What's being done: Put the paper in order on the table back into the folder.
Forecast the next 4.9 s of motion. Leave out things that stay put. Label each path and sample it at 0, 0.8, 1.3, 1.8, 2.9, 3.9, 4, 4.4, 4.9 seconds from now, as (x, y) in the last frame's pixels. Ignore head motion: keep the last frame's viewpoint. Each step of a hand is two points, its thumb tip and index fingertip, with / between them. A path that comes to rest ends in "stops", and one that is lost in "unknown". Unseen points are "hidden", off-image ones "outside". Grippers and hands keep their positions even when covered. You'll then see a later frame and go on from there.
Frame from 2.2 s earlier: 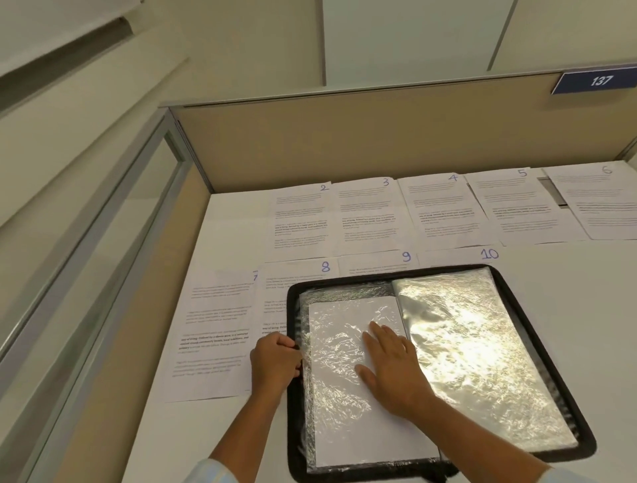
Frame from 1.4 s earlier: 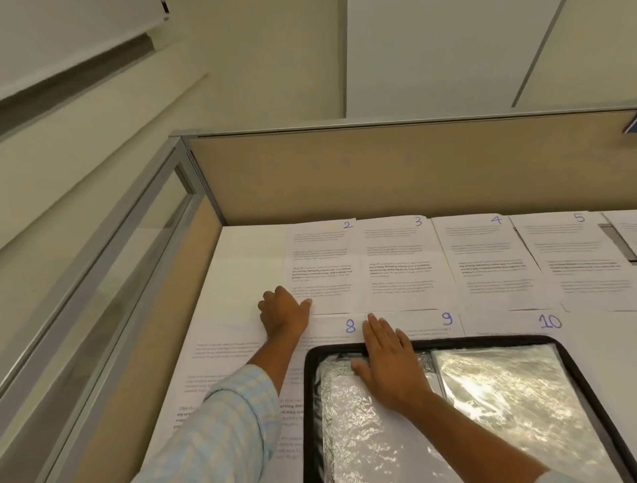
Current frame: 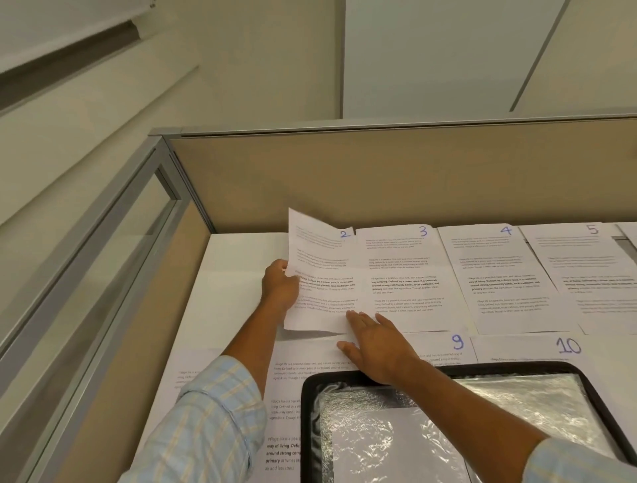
printed sheet numbered 2: (322, 276) (437, 385) (543, 429) (588, 360) (562, 263) (518, 302) (517, 309) (512, 311) (503, 350)
clear plastic sleeve: (538, 413) (538, 413) (538, 413) (538, 413) (538, 413) outside stops
left hand: (297, 273)/(297, 268) (391, 396)/(393, 370) (493, 437)/(490, 411) (505, 409)/(497, 387) (506, 409)/(509, 411) (514, 403)/(518, 405) (513, 402)/(517, 402) (491, 402)/(497, 401) (526, 404)/(518, 393)
right hand: (341, 338)/(349, 306) (503, 356)/(491, 357) (591, 397)/(576, 392) outside (608, 282)/(605, 274) (571, 290)/(562, 286) (563, 292)/(553, 286) (558, 288)/(545, 282) (536, 323)/(524, 317)

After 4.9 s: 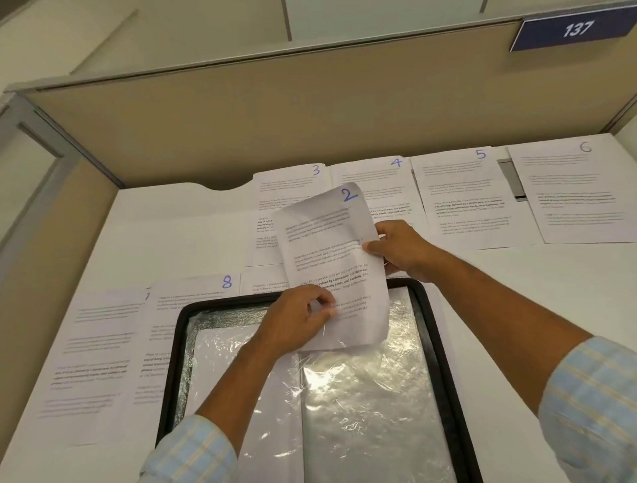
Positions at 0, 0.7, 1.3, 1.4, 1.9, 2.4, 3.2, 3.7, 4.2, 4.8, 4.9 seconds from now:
printed sheet numbered 2: (333, 269) (344, 266) (351, 308) (356, 324) (363, 334) (373, 398) (376, 414) (321, 428) (224, 431) (250, 417) (251, 416)
clear plastic sleeve: (370, 390) (372, 391) (371, 392) (372, 392) (370, 386) (375, 398) (377, 408) (322, 424) (222, 428) (248, 414) (250, 411)
left hand: (335, 310)/(335, 303) (373, 339)/(372, 321) (373, 299)/(372, 298) (373, 293)/(371, 288) (342, 254)/(346, 249) (361, 312)/(359, 303) (329, 333)/(325, 314) (250, 421)/(267, 405) (157, 406)/(201, 399) (180, 421)/(171, 423) (178, 421)/(170, 425)
right hand: (363, 244)/(358, 239) (377, 247)/(372, 240) (380, 279)/(372, 272) (379, 289)/(383, 292) (401, 293)/(398, 283) (405, 288)/(401, 275) (415, 393)/(426, 403) (336, 427)/(338, 418) (168, 463)/(179, 433) (247, 458)/(265, 406) (252, 451)/(271, 400)

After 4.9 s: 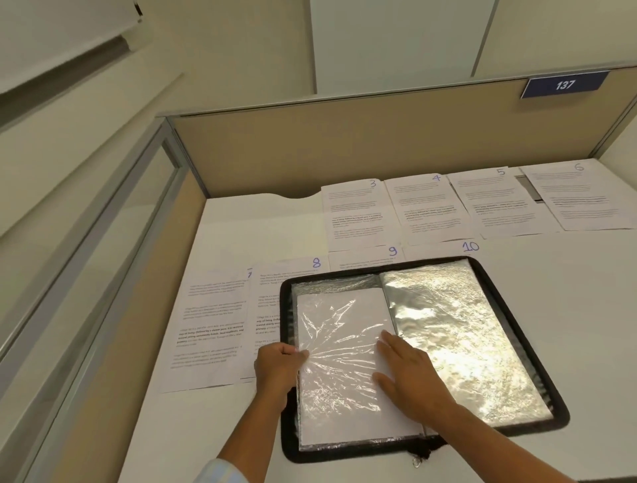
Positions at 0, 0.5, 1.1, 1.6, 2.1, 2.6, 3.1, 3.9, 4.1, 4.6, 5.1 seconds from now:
printed sheet numbered 2: (352, 364) (358, 316) stops
printed sheet numbered 3: (359, 214) (359, 214) (359, 214) (358, 214) (358, 215) (350, 203) (392, 240) (445, 228) (449, 201) (445, 193) (440, 188)
clear plastic sleeve: (350, 361) (358, 311) stops
clear plastic sleeve: (463, 344) (463, 344) (463, 344) (463, 344) (463, 344) (463, 344) (463, 344) (463, 344) (463, 344) (463, 344) (448, 334)
left hand: (307, 354)/(302, 356) (320, 295)/(320, 292) (334, 235)/(320, 230) (335, 221)/(334, 227) (340, 209)/(336, 213) (334, 208)/(334, 201) (370, 248)/(370, 235) (402, 274)/(401, 265) (420, 274)/(411, 263) (415, 268)/(418, 267) (417, 270)/(419, 271)
right hand: (375, 372)/(379, 338) (401, 305)/(406, 289) (382, 251)/(388, 229) (383, 245)/(385, 230) (383, 246)/(385, 231) (396, 221)/(402, 213) (430, 216)/(423, 217) (486, 213)/(482, 210) (487, 195)/(485, 192) (480, 191)/(481, 186) (474, 188)/(476, 182)

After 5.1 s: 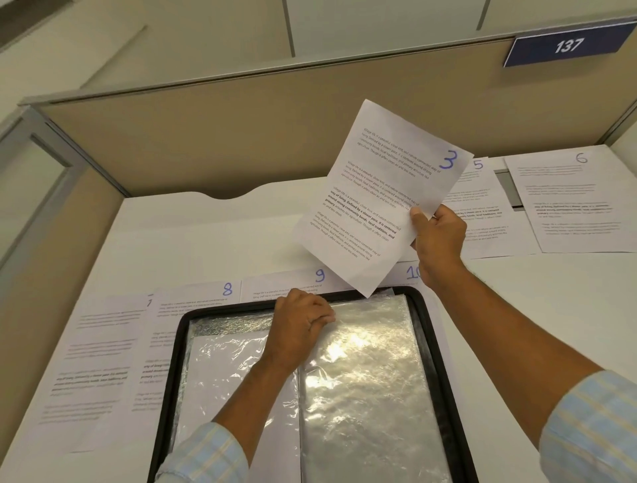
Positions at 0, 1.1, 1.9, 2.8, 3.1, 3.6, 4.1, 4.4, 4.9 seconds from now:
printed sheet numbered 3: (383, 197) (346, 232) (342, 240) (334, 241) (340, 232) (351, 245) (353, 255) (359, 261) (351, 243)
left hand: (332, 316)/(335, 315) (335, 319)/(333, 316) (317, 317)/(321, 316) (370, 316)/(372, 312) (372, 314)/(373, 309) (369, 317)/(363, 306) (341, 319)/(345, 307) (343, 318)/(345, 320) (334, 310)/(341, 312)
right hand: (413, 208)/(414, 202) (385, 223)/(383, 217) (384, 213)/(378, 212) (365, 221)/(362, 222) (379, 222)/(376, 219) (392, 228)/(387, 224) (387, 235)/(383, 235) (381, 265)/(381, 248) (388, 253)/(382, 239)

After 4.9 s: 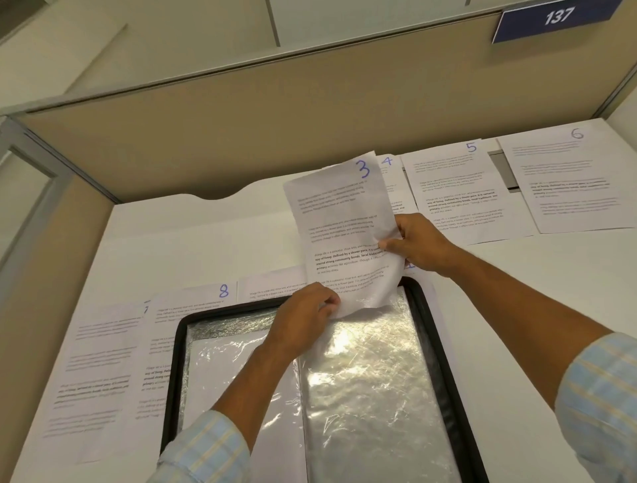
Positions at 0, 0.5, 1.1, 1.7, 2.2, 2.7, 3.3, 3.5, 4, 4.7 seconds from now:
printed sheet numbered 3: (344, 237) (342, 269) (350, 295) (357, 345) (369, 401) (384, 419) (303, 450) (231, 469) (232, 449) (241, 395)
clear plastic sleeve: (373, 388) (373, 388) (370, 381) (369, 384) (373, 396) (385, 417) (302, 450) (230, 464) (225, 450) (214, 353)
left hand: (331, 306)/(338, 308) (346, 306)/(346, 302) (343, 221)/(330, 200) (350, 261)/(350, 267) (361, 316)/(347, 319) (332, 313)/(330, 300) (257, 421)/(287, 401) (200, 424)/(230, 401) (180, 448)/(176, 451) (216, 443)/(202, 406)
right hand: (382, 245)/(376, 231) (368, 269)/(361, 255) (374, 279)/(369, 277) (409, 301)/(404, 288) (401, 286)/(399, 273) (410, 380)/(429, 395) (307, 438)/(302, 431) (215, 478)/(220, 459) outside/(280, 419) (344, 443)/(349, 394)

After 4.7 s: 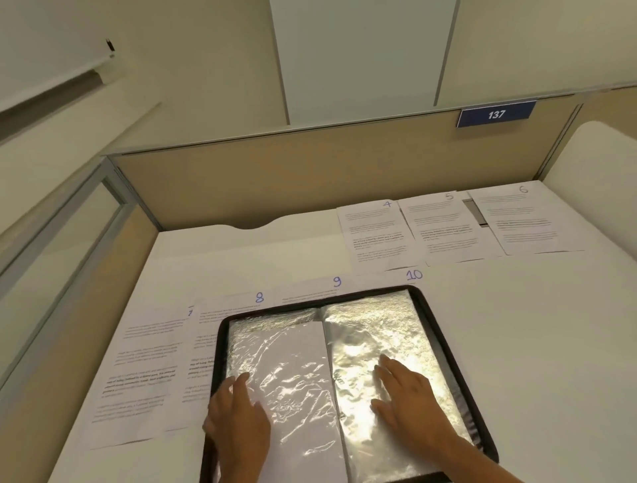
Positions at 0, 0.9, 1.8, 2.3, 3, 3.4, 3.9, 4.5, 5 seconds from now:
printed sheet numbered 4: (378, 236) (378, 236) (375, 236) (366, 214) (366, 282) (390, 271) (398, 218) (382, 209) (352, 236)
left hand: (261, 415)/(250, 382) (376, 274)/(364, 257) (362, 225)/(361, 225) (352, 211)/(350, 198) (335, 282)/(337, 267) (326, 297)/(336, 292) (361, 303)/(358, 300) (350, 306)/(351, 305) (352, 308)/(352, 307)
right hand: (375, 399)/(375, 366) (404, 279)/(411, 257) (394, 260)/(400, 242) (401, 228)/(406, 221) (398, 267)/(394, 262) (421, 256)/(418, 250) (420, 227)/(420, 221) (405, 220)/(405, 214) (382, 236)/(381, 231)

